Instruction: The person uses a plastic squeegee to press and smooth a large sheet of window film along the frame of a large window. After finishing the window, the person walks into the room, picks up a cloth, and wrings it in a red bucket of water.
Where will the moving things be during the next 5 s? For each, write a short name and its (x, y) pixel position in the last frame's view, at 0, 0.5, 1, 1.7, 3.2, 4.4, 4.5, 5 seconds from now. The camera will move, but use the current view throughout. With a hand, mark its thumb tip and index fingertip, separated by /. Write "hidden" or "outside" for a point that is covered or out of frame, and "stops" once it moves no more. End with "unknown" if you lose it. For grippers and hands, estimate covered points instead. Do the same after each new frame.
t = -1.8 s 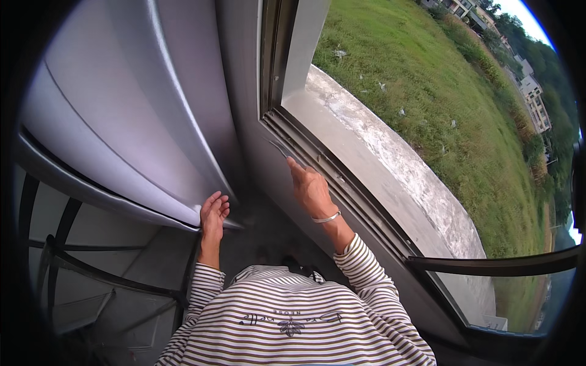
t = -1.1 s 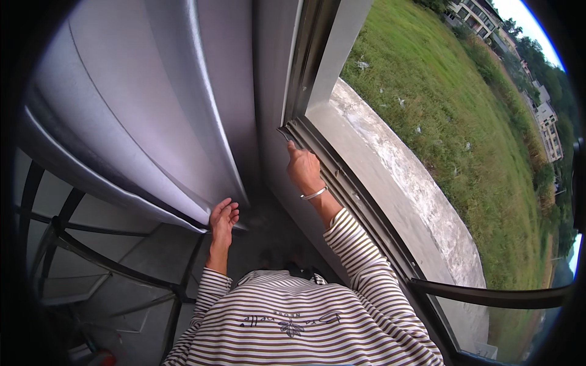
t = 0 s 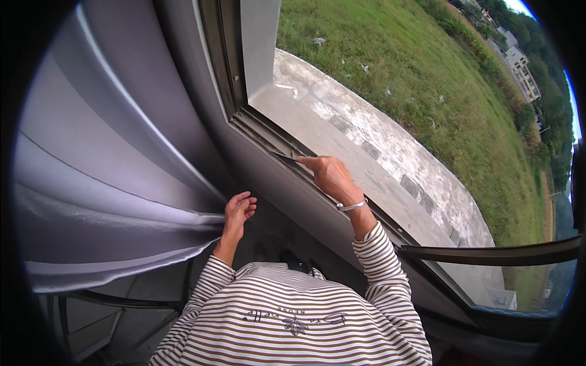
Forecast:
thin black crevice brush: (290, 159) (324, 196) (268, 154) (296, 188) (377, 224) (346, 194) (341, 191) (336, 205)
left hand: (247, 199)/(248, 193) (236, 209)/(237, 203) (264, 201)/(266, 195) (271, 170)/(270, 171) (275, 201)/(279, 202) (289, 212)/(291, 211) (293, 214)/(297, 212) (314, 229)/(318, 225)
right hand: (317, 170)/(301, 159) (345, 211)/(332, 199) (290, 177)/(278, 162) (309, 212)/(309, 195) (389, 239)/(389, 231) (360, 204)/(360, 203) (357, 203)/(357, 203) (351, 223)/(351, 212)

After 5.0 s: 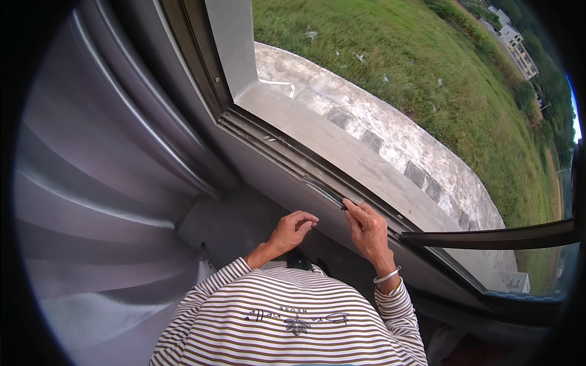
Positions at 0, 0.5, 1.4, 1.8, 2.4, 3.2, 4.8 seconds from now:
thin black crevice brush: (331, 196) (315, 194) (334, 188) (351, 185) (311, 151) (320, 144) (340, 155)
left hand: (312, 223)/(316, 219) (299, 222)/(304, 218) (302, 211)/(308, 208) (281, 184)/(286, 178) (262, 131)/(253, 127) (265, 135)/(262, 136) (281, 97)/(279, 86)
right hand: (348, 213)/(347, 202) (333, 216)/(329, 203) (347, 208)/(349, 199) (365, 197)/(365, 195) (327, 166)/(326, 166) (330, 167)/(331, 161) (347, 178)/(347, 172)

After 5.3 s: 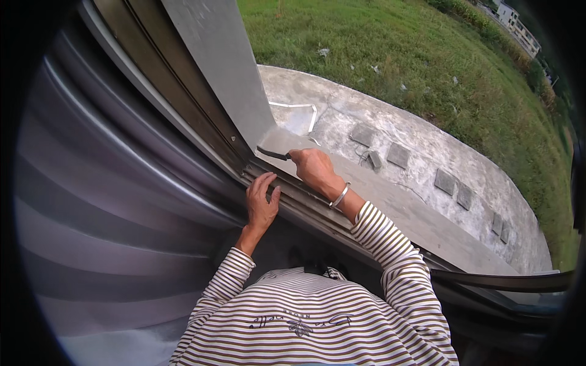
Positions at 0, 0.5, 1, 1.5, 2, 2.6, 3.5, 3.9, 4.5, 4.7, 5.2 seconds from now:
thin black crevice brush: (278, 156) (298, 145) (340, 164) (271, 161) (270, 165) (267, 162) (266, 168) (267, 168) (264, 173) (267, 182) (262, 178)
left hand: (280, 189)/(275, 177) (283, 195)/(278, 182) (283, 195)/(278, 182) (270, 200)/(270, 188) (269, 203)/(268, 191) (270, 204)/(270, 191) (271, 203)/(270, 190) (270, 203)/(271, 190) (269, 203)/(271, 192) (264, 204)/(267, 196) (253, 203)/(257, 195)
right hand: (303, 163)/(298, 162) (318, 153)/(315, 151) (362, 178)/(356, 173) (289, 171)/(286, 164) (285, 177)/(284, 171) (284, 172)/(283, 168) (285, 181)/(282, 174) (283, 180)/(281, 174) (283, 185)/(279, 178) (283, 188)/(281, 181) (278, 185)/(276, 178)

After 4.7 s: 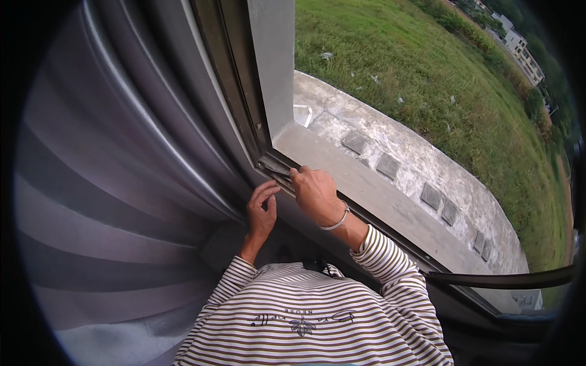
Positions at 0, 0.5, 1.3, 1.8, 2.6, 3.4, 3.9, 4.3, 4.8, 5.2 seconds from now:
thin black crevice brush: (282, 174) (277, 169) (274, 170) (288, 173) (292, 174) (288, 161) (296, 176) (295, 173) (299, 172) (305, 173)
left hand: (273, 197)/(278, 188) (261, 195)/(267, 187) (266, 193)/(272, 186) (271, 183)/(264, 165) (287, 198)/(277, 173) (290, 184)/(278, 162) (278, 179)/(270, 155) (280, 181)/(271, 156) (285, 185)/(281, 164) (284, 189)/(281, 168)
right hand: (299, 182)/(296, 175) (294, 178)/(292, 171) (291, 182)/(289, 175) (306, 183)/(303, 177) (308, 185)/(307, 177) (306, 172)/(304, 165) (314, 188)/(313, 185) (312, 187)/(313, 180) (318, 184)/(314, 174) (326, 189)/(320, 177)

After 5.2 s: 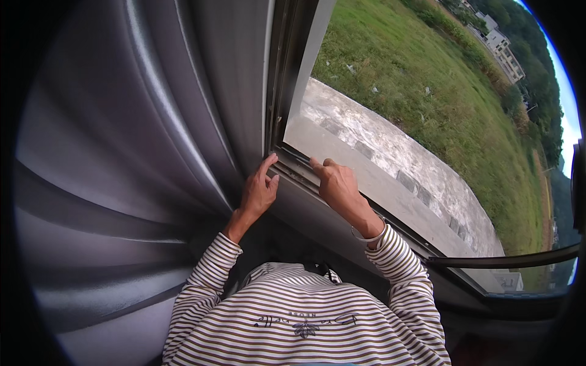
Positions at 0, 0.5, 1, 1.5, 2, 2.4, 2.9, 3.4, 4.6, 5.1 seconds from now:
thin black crevice brush: (301, 159) (304, 175) (306, 168) (315, 167) (368, 210) (363, 222) (366, 213) (364, 213) hidden (364, 212)
left hand: (278, 177)/(273, 154) (276, 180)/(272, 158) (268, 174)/(263, 152) (271, 171)/(258, 157) (264, 170)/(249, 164) (250, 164)/(246, 167) (273, 127)/(267, 124) (261, 168)/(257, 164) (266, 156)/(261, 156) (272, 170)/(274, 162)
right hand: (324, 176)/(317, 163) (329, 189)/(315, 170) (328, 187)/(315, 165) (338, 192)/(331, 174) (378, 230)/(383, 217) stops

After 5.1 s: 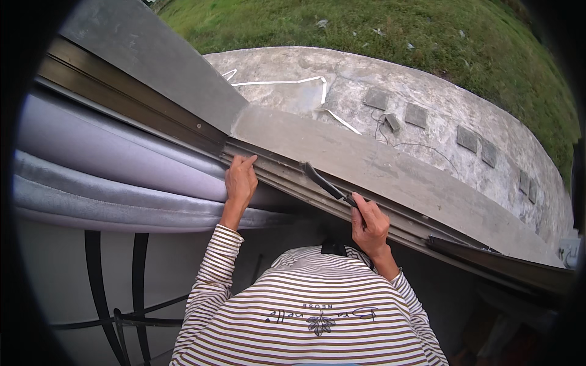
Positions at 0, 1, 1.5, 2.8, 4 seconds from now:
left hand: (249, 166)/(251, 158) (267, 172)/(264, 160) (293, 187)/(293, 175) (262, 172)/(254, 161) (255, 158)/(252, 160)

